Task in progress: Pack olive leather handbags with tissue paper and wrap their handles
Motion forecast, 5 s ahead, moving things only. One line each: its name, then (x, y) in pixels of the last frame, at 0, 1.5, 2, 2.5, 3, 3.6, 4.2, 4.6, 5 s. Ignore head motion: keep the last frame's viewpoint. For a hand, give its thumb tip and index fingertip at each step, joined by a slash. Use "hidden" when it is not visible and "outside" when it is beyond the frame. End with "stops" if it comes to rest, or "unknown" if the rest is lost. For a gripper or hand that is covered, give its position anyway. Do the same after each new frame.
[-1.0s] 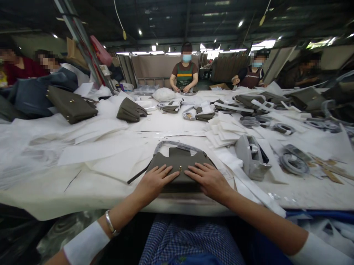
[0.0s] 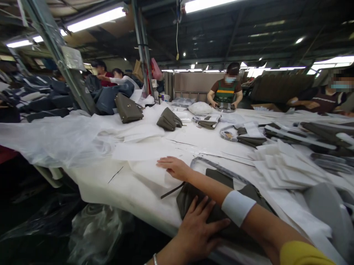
olive leather handbag: (221, 206) (226, 209) (228, 208) (228, 206) (228, 204) (228, 202) (224, 191) (224, 189) (221, 193)
large white tissue sheet: (158, 173) (229, 209) (236, 211) (236, 212) (235, 208) (231, 196) (226, 185) (226, 186) (223, 190)
left hand: (223, 244)/(230, 221) (218, 246)/(220, 228) (226, 214)/(230, 197) (224, 214)/(226, 200) (223, 215)/(227, 204) (217, 214)/(226, 197) (215, 188)/(215, 180) (216, 188)/(210, 187) (215, 189)/(208, 187)

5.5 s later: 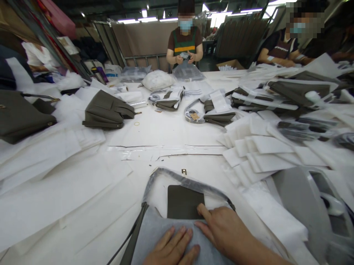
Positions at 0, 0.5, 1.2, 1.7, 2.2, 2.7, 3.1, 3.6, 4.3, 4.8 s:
olive leather handbag: (185, 232) (192, 256) outside outside outside outside outside outside outside outside
large white tissue sheet: (180, 239) outside outside outside outside outside outside outside outside outside
left hand: (187, 263)/(197, 249) outside/(202, 260) outside outside outside outside outside outside outside outside
right hand: (198, 223)/(201, 214) (199, 188)/(195, 174) (182, 221)/(177, 202) outside outside outside outside outside outside outside

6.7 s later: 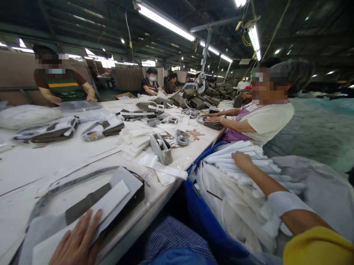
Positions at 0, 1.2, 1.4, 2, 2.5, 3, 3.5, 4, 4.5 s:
olive leather handbag: (91, 215) (87, 216) (86, 215) (92, 214) (86, 217) (76, 221) (78, 212) (77, 212) (71, 208)
large white tissue sheet: (88, 222) (89, 221) (87, 221) (92, 224) (85, 227) (70, 229) (50, 236) (48, 234) (41, 232)
white rectangular foam pad: (86, 223) (88, 216) (85, 218) (91, 218) (84, 221) (64, 227) (45, 238) (44, 237) (33, 237)
long white foam strip: (252, 166) (118, 208) (120, 209) (124, 211) (118, 209) (112, 202) (101, 200) (102, 198) (94, 199)
small white tissue piece: (166, 177) (166, 177) (166, 177) (166, 177) (166, 177) (166, 177) (165, 178) (165, 177) (155, 204)
left hand: (95, 241)/(98, 215) (83, 244)/(98, 212) (75, 246)/(96, 215) (92, 236)/(108, 207) (93, 233)/(103, 209) (92, 234)/(84, 215) (72, 236)/(61, 217) (72, 236)/(63, 216) (63, 238)/(48, 218)
right hand: (238, 158)/(234, 159) (116, 227)/(103, 231) (122, 213)/(102, 214) (138, 205)/(131, 204) (136, 205)/(139, 197) (111, 220)/(110, 197) (165, 170)/(163, 165) (163, 164)/(165, 166) (143, 198)/(139, 199)

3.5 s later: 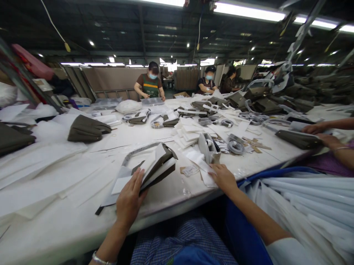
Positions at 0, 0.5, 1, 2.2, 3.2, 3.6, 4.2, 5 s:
olive leather handbag: (148, 173) (148, 172) (146, 168) (138, 163) (141, 164) (144, 163) (144, 167) (146, 178)
large white tissue sheet: (136, 179) (135, 178) (133, 174) (123, 168) (124, 170) (128, 168) (131, 171) (145, 182)
white rectangular foam pad: (134, 179) (134, 178) (130, 175) (120, 173) (121, 174) (124, 172) (128, 172) (146, 179)
long white foam strip: (160, 172) (161, 170) (157, 168) (147, 162) (147, 163) (150, 165) (156, 166) hidden
small white tissue piece: (209, 178) (209, 177) (199, 197) (173, 165) hidden hidden hidden hidden
left hand: (143, 186)/(142, 171) (143, 186)/(143, 170) (140, 184)/(137, 168) (134, 179)/(124, 165) (135, 180)/(126, 165) (136, 181)/(129, 165) (139, 181)/(138, 165) (147, 189)/(158, 177)
right hand: (211, 171)/(209, 165) (209, 165)/(210, 167) (188, 186)/(184, 185) (163, 158)/(166, 151) (164, 158)/(160, 159) (167, 151)/(163, 146) (162, 183)/(163, 171) (172, 179)/(160, 174)

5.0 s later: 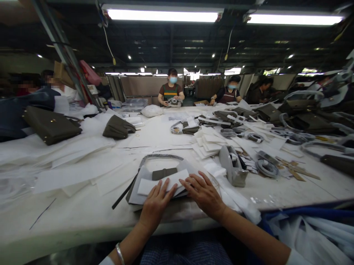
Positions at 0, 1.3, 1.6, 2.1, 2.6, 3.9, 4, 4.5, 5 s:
small white tissue piece: hidden (185, 171) (185, 169) (181, 161) (183, 162) (188, 166) (188, 165) (189, 168) (189, 169)
left hand: (164, 194)/(176, 184) (174, 197)/(183, 185) (175, 197)/(183, 185) (176, 197)/(184, 185) (176, 197)/(184, 185) (179, 198)/(185, 187) (179, 198)/(185, 187) (175, 198)/(185, 186) (182, 196)/(187, 187)
right hand: (190, 190)/(179, 182) (174, 168)/(180, 163) (177, 165)/(181, 165) (175, 157)/(178, 157) (183, 160)/(179, 160) (179, 174)/(177, 172) (180, 175)/(178, 174) (189, 196)/(185, 183) (192, 195)/(186, 185)

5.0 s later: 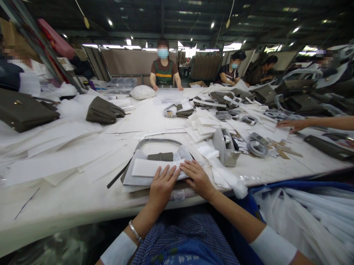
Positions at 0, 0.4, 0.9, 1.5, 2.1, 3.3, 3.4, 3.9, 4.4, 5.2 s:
right hand: (185, 178)/(180, 169) (183, 202)/(177, 194) (182, 192)/(175, 191) (189, 200)/(181, 202) (178, 167)/(177, 170) (229, 138)/(230, 143) (228, 139)/(228, 143) (246, 146)/(243, 149) (239, 167)/(240, 168) (184, 176)/(189, 173)

